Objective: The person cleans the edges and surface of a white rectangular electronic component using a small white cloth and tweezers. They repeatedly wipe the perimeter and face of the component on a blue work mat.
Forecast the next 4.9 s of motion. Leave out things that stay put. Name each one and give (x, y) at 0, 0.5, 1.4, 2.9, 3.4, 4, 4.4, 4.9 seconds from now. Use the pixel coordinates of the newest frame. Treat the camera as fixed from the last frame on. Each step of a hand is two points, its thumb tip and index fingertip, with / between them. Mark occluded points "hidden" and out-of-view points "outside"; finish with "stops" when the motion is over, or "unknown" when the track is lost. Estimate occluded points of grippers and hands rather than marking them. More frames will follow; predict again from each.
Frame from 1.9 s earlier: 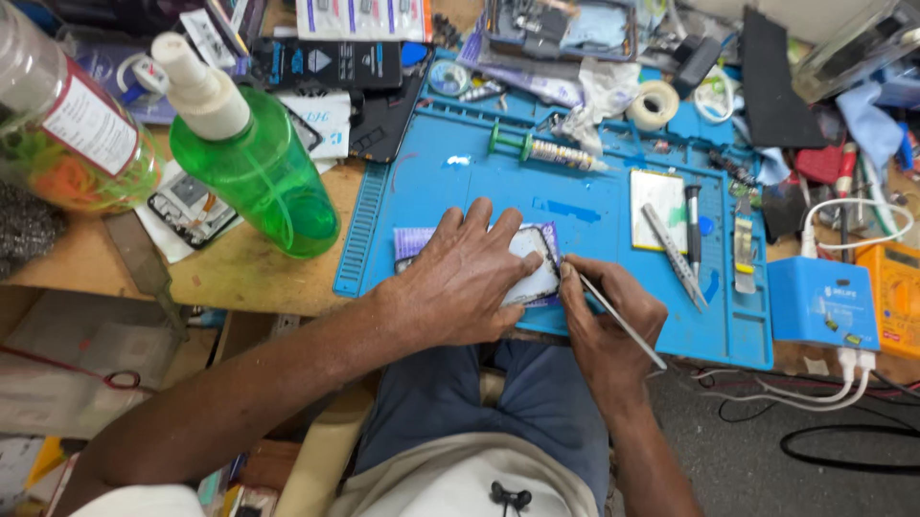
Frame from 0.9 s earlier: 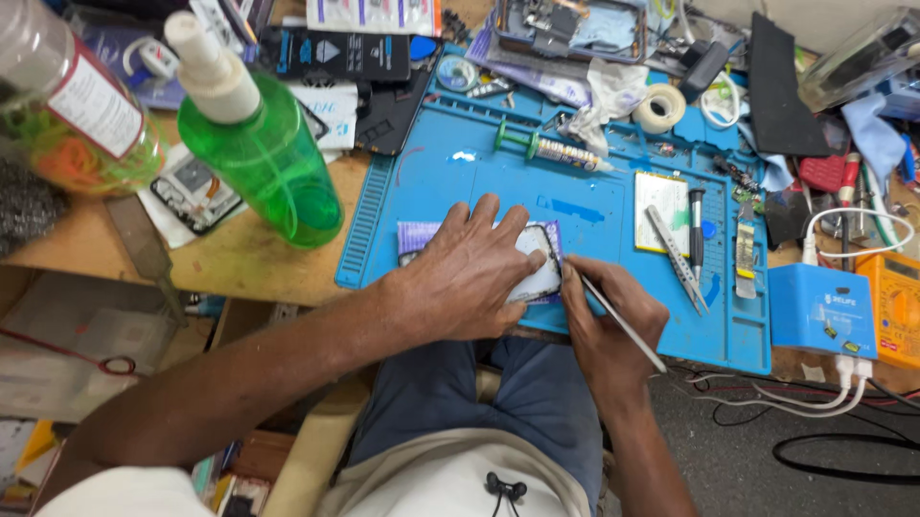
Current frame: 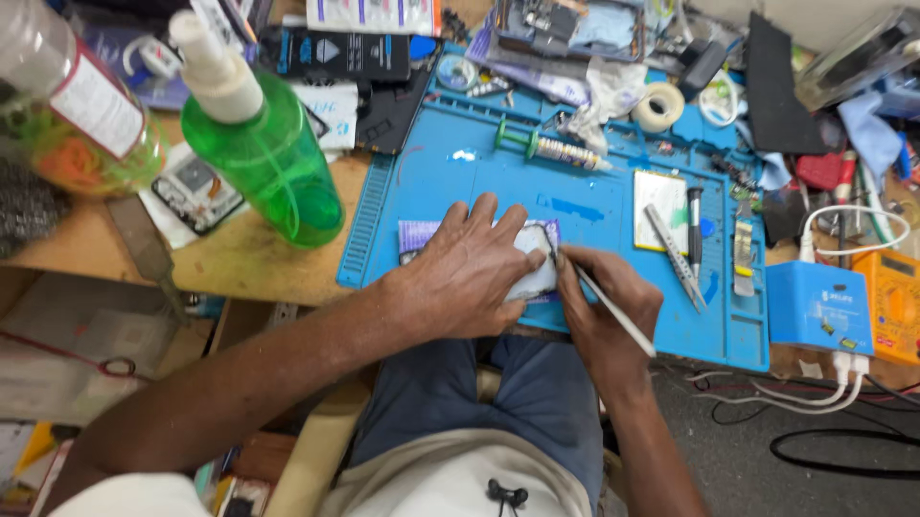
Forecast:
long silver tweezers: (605, 302) (630, 259) hidden (649, 252) stops
small stained white cloth: (586, 124) (586, 124) (576, 224) (512, 225) (642, 215) (561, 239) (554, 220) (558, 221)
left hand: (511, 306)/(531, 260) (508, 317)/(539, 263) (488, 316)/(489, 236) (481, 309)/(473, 190) (479, 311)/(482, 217) (515, 303)/(527, 247) stops
right hand: (559, 262)/(568, 249) (605, 277)/(639, 287) (591, 231)/(585, 217) (542, 233)/(513, 216) (665, 222)/(659, 208) (556, 230)/(568, 231) (549, 223)/(561, 220) (552, 223)/(567, 227)

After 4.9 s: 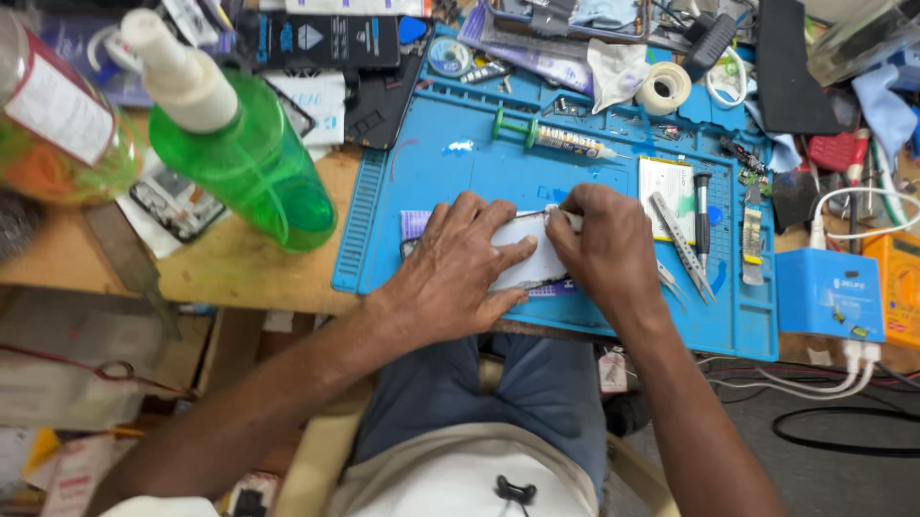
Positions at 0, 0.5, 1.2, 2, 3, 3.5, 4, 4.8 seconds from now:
small stained white cloth: (562, 218) (569, 193) (563, 221) (564, 234) (590, 243) (565, 223) (567, 228) (564, 220)
right hand: (555, 219)/(571, 221) (572, 192)/(584, 194) (554, 213)/(575, 213) (556, 228)/(572, 221) (593, 233)/(593, 228) (553, 226)/(568, 223) (554, 233)/(571, 223) (549, 224)/(566, 219)

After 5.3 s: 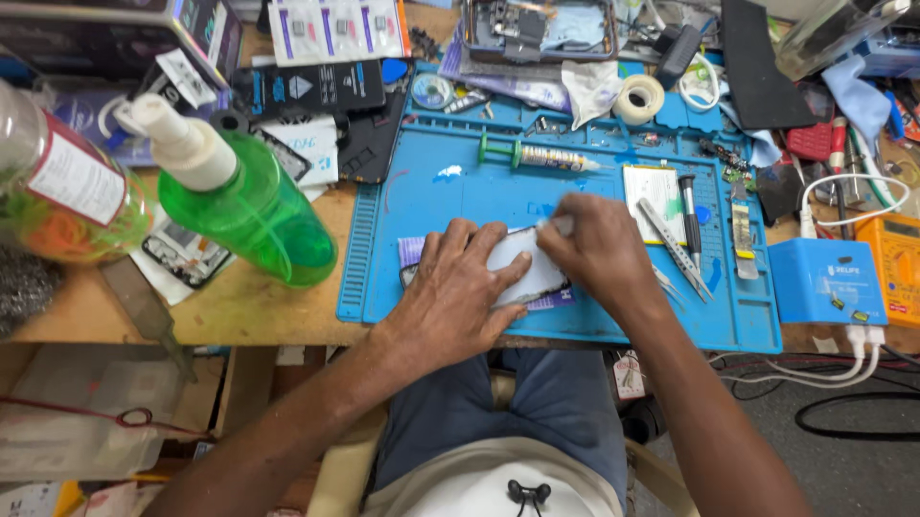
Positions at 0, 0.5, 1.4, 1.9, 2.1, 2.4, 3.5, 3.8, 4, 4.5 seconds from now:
long silver tweezers: (658, 276) hidden hidden hidden hidden hidden (602, 241) (596, 240) (648, 229) (640, 229)
small stained white cloth: (555, 227) (555, 226) (544, 222) (559, 249) (556, 250) (553, 252) (596, 277) (589, 288) (614, 312) (593, 313)
left hand: (518, 317)/(527, 260) (519, 315)/(531, 262) (517, 323)/(524, 265) (515, 324)/(520, 265) (511, 318)/(519, 260) (512, 322)/(520, 262) (514, 291)/(513, 254) (577, 326)/(602, 292) (589, 327)/(595, 291) (519, 253)/(522, 233)
right hand: (544, 233)/(560, 227) (542, 237)/(561, 233) (534, 243)/(534, 230) (547, 244)/(558, 236) (539, 242)/(556, 232) (538, 243)/(552, 233) (638, 289)/(629, 237) (630, 298)/(625, 234) (649, 292)/(659, 228) (617, 299)/(650, 232)

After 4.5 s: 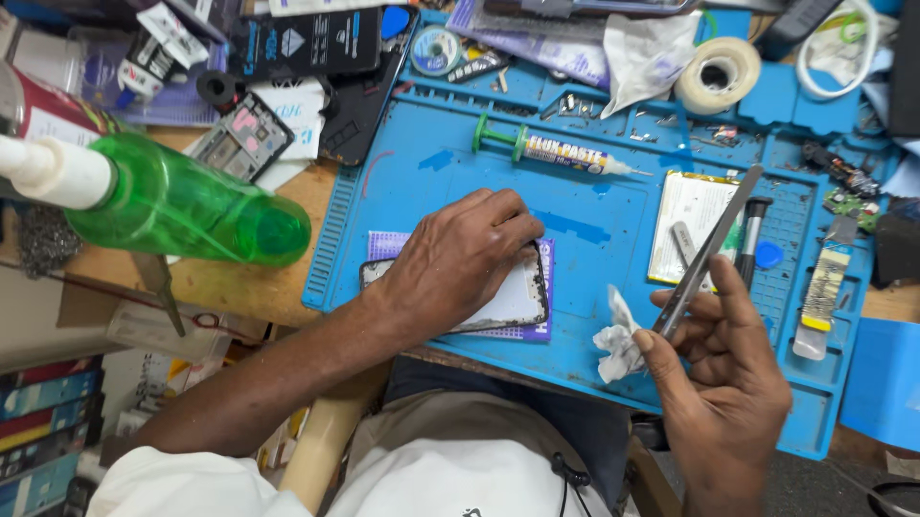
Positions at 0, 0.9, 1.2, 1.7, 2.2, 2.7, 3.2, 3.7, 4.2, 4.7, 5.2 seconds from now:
white phone frame with black rim: (460, 293) (460, 293) (487, 325) (472, 315) (472, 287) (465, 303) (469, 293) (473, 308) stops
long silver tweezers: (704, 258) (776, 309) (855, 383) (776, 418) (774, 408) (772, 414) (680, 386) (600, 393) (631, 385) (628, 393) (625, 375)
small stained white cloth: (621, 339) (641, 357) (612, 273) stops
left hand: (528, 259)/(535, 236) (644, 360)/(663, 330) (560, 251)/(602, 228) (542, 254)/(543, 252) (540, 220)/(536, 211) (503, 185)/(494, 174) (473, 347)/(506, 279) (471, 358)/(501, 296) stops
right hand: (647, 339)/(723, 262) (666, 339)/(811, 279) (753, 360)/(822, 355) (670, 345)/(705, 341) (663, 339)/(692, 335) (660, 339)/(684, 329) (598, 328)/(607, 305) (545, 331)/(555, 306) (557, 330)/(577, 303) (568, 328)/(574, 310) (551, 324)/(568, 295)

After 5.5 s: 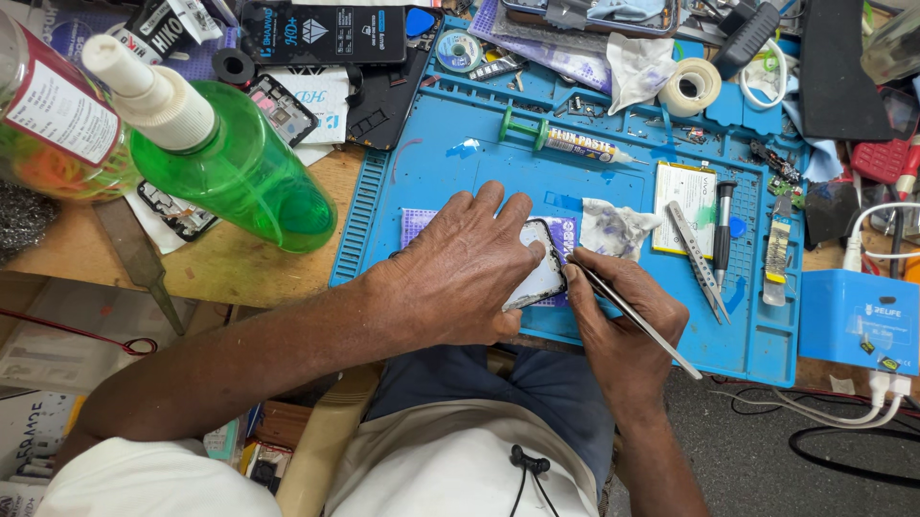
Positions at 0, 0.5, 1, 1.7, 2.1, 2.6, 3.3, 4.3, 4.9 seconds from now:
long silver tweezers: (632, 316) (622, 309) (629, 313) (631, 310) (626, 286) (637, 275) (640, 287) (638, 295) (639, 301)
right hand: (570, 271)/(580, 249) (565, 264)/(571, 242) (572, 260)/(578, 243) (570, 261)/(576, 244) (567, 260)/(570, 242) (566, 246)/(569, 231) (569, 249)/(572, 234) (572, 254)/(575, 241) (573, 257)/(576, 243)

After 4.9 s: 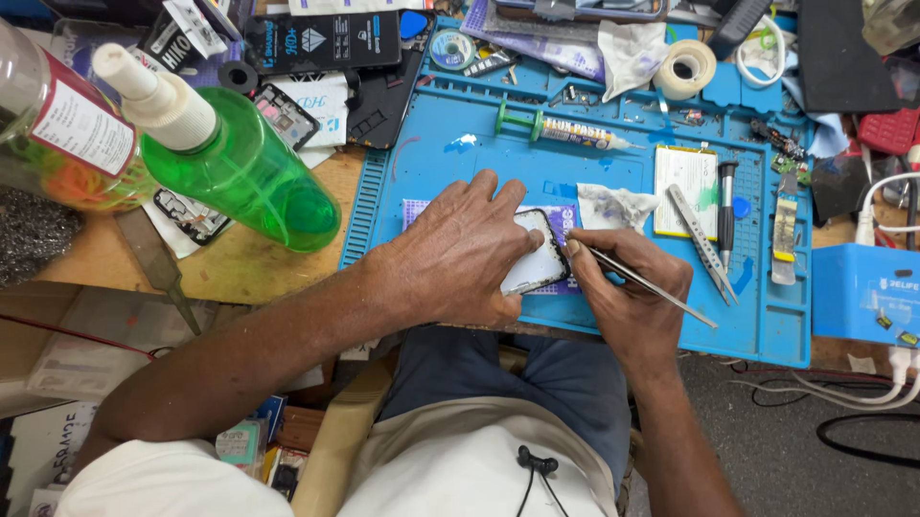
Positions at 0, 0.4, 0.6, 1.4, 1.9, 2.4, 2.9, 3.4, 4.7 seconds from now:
long silver tweezers: (638, 281) (639, 280) (639, 282) (640, 284) (633, 278) (640, 290) (692, 265) hidden (669, 248)
small stained white cloth: (615, 207) (615, 207) (615, 207) (615, 207) (615, 207) (615, 207) (615, 207) (631, 213) (537, 208)
left hand: (499, 297)/(514, 249) (504, 300)/(518, 248) (501, 298)/(517, 248) (501, 298)/(521, 245) (502, 301)/(524, 244) (504, 302)/(524, 244) (500, 299)/(538, 239) (496, 312)/(514, 236) (505, 299)/(523, 236)
right hand: (571, 241)/(574, 227) (570, 241)/(572, 228) (570, 243)/(572, 229) (571, 244)/(572, 229) (571, 246)/(574, 232) (577, 249)/(579, 233) (668, 275)/(680, 303) (636, 209)/(643, 199) (559, 222)/(577, 230)

